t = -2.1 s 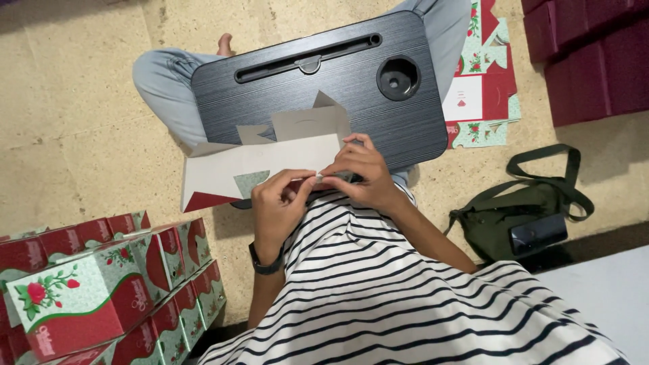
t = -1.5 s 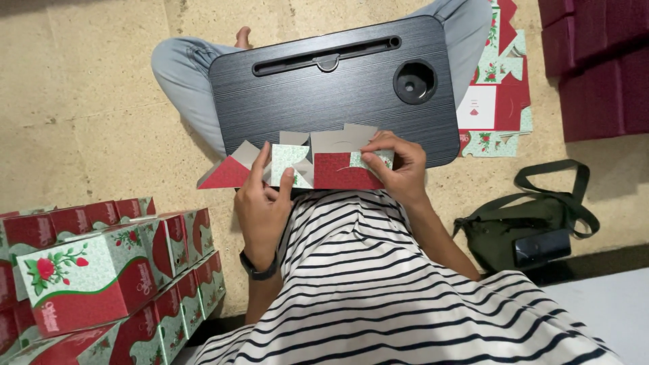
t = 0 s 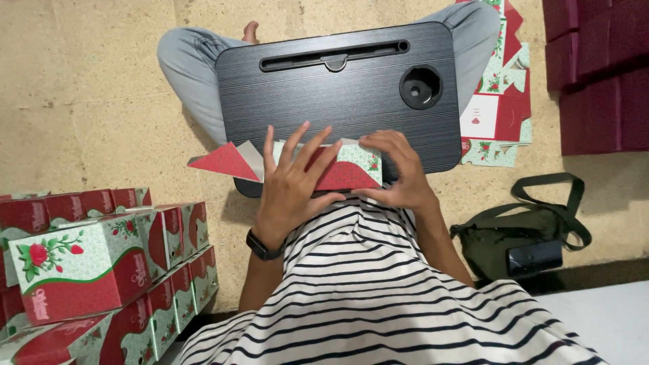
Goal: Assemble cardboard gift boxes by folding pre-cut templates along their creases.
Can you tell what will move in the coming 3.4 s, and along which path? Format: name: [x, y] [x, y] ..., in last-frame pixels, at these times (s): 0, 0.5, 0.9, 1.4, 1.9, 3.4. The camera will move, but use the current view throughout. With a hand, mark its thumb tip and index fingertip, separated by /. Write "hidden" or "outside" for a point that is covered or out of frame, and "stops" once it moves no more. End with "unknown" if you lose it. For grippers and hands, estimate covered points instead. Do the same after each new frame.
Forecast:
red and green floral gift box: [309, 165] [319, 184] [321, 183] [315, 169] [313, 162] [331, 168]
left hand: [349, 197]/[343, 142] [329, 170]/[329, 166] [330, 166]/[326, 176] [301, 163]/[296, 145] [276, 161]/[257, 143] [338, 188]/[313, 146]
right hand: [352, 193]/[361, 142] [352, 209]/[352, 170] [352, 209]/[353, 170] [353, 195]/[359, 155] [354, 191]/[365, 151] [355, 200]/[361, 161]

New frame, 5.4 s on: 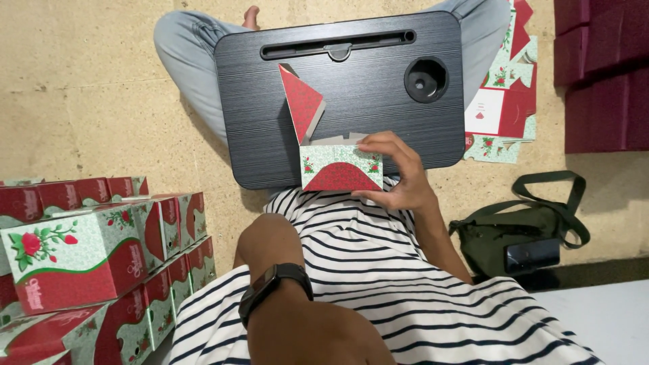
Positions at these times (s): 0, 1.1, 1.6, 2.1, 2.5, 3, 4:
red and green floral gift box: [335, 160] [332, 162] [317, 140] [336, 173] [340, 171] [345, 170] [349, 154]
right hand: [352, 192]/[359, 149] [348, 210]/[365, 148] [425, 159]/[436, 125] [373, 186]/[368, 164] [368, 186]/[380, 175] [411, 155]/[408, 160] [395, 188]/[411, 163]

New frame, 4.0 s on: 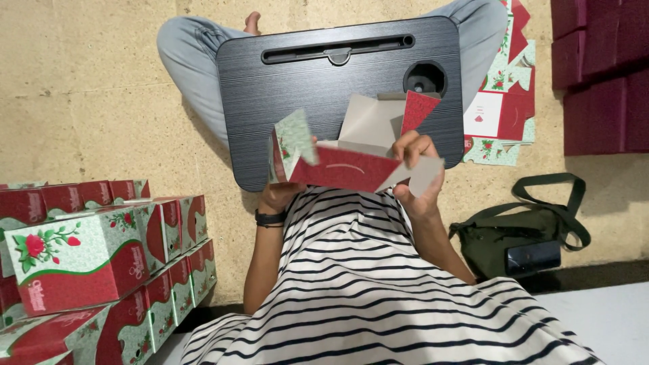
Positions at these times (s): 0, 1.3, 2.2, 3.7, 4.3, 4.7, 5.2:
red and green floral gift box: [350, 157] [351, 157] [350, 159] [346, 172] stops
left hand: [308, 187]/[303, 136] [299, 182]/[280, 124] [309, 176]/[295, 172] [332, 182]/[336, 169] [335, 181]/[339, 168] [337, 175]/[340, 165] [336, 173]/[336, 150]
right hand: [395, 190]/[411, 166] [362, 174]/[368, 159] [355, 169]/[365, 149] [364, 192]/[366, 172] [359, 175]/[377, 171] [351, 177]/[362, 153] [362, 167]/[361, 156]

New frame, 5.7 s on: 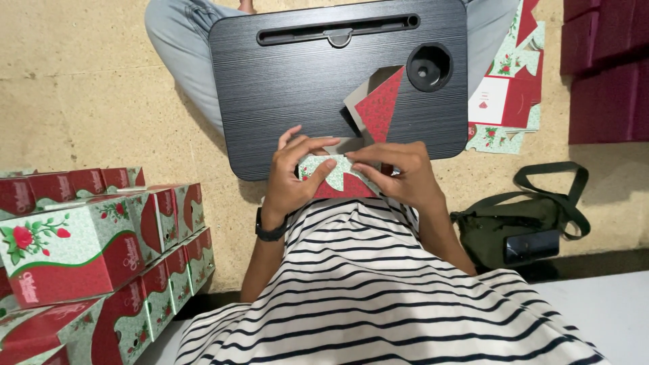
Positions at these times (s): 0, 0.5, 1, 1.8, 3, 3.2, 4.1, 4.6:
red and green floral gift box: [347, 162] [344, 165] [344, 166] [346, 168] [330, 143] [320, 126] [335, 123] [336, 120]
left hand: [339, 163]/[339, 141] [335, 171]/[315, 149] [330, 160]/[329, 152] [355, 227]/[342, 155] [294, 151]/[299, 120] [296, 146]/[281, 114] [282, 140]/[286, 119] [305, 160]/[301, 132]
right hand: [352, 164]/[349, 158] [352, 164]/[350, 159] [352, 167]/[349, 162] [353, 165]/[352, 158] [365, 170]/[360, 184] [378, 147]/[370, 156] [399, 126]/[392, 117] [367, 146]/[369, 122]

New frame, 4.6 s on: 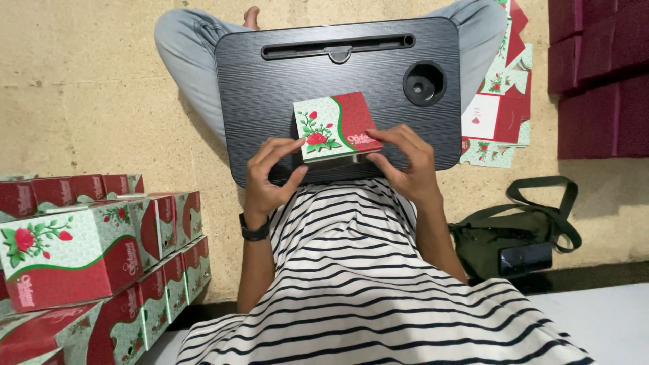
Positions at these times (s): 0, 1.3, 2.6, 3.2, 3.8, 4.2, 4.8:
red and green floral gift box: [337, 129] [337, 125] [332, 119] [337, 119] [339, 158] [305, 64] [23, 261]
left hand: [306, 167]/[303, 140] [313, 161]/[315, 151] [309, 160]/[304, 152] [345, 172]/[340, 81] [331, 204]/[350, 128] [181, 148]/[164, 101] [278, 125]/[271, 110]
right hand: [367, 153]/[368, 131] [372, 153]/[370, 143] [368, 154]/[368, 143] [386, 132]/[385, 114] [360, 168]/[353, 125] [332, 95]/[345, 42] [29, 235]/[50, 175]

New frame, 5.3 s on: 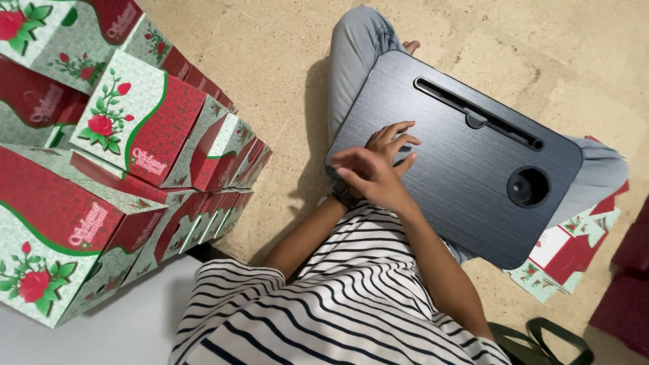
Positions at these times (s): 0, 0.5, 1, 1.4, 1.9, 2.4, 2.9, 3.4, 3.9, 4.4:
left hand: [415, 155]/[419, 145] [422, 164]/[428, 134] [392, 140]/[394, 118] [399, 138]/[402, 118] [407, 132]/[410, 111] [407, 130]/[410, 110] [403, 126]/[405, 105] [402, 126]/[404, 104] [403, 126]/[405, 105] [409, 127]/[414, 107]
right hand: [336, 171]/[335, 153] [556, 281]/[559, 293] [552, 258]/[574, 288] [532, 245]/[560, 282] [511, 257]/[529, 263] [520, 249]/[538, 254] [507, 231]/[522, 229] [521, 232]/[520, 230] [515, 228]/[505, 229] [522, 229]/[518, 231]

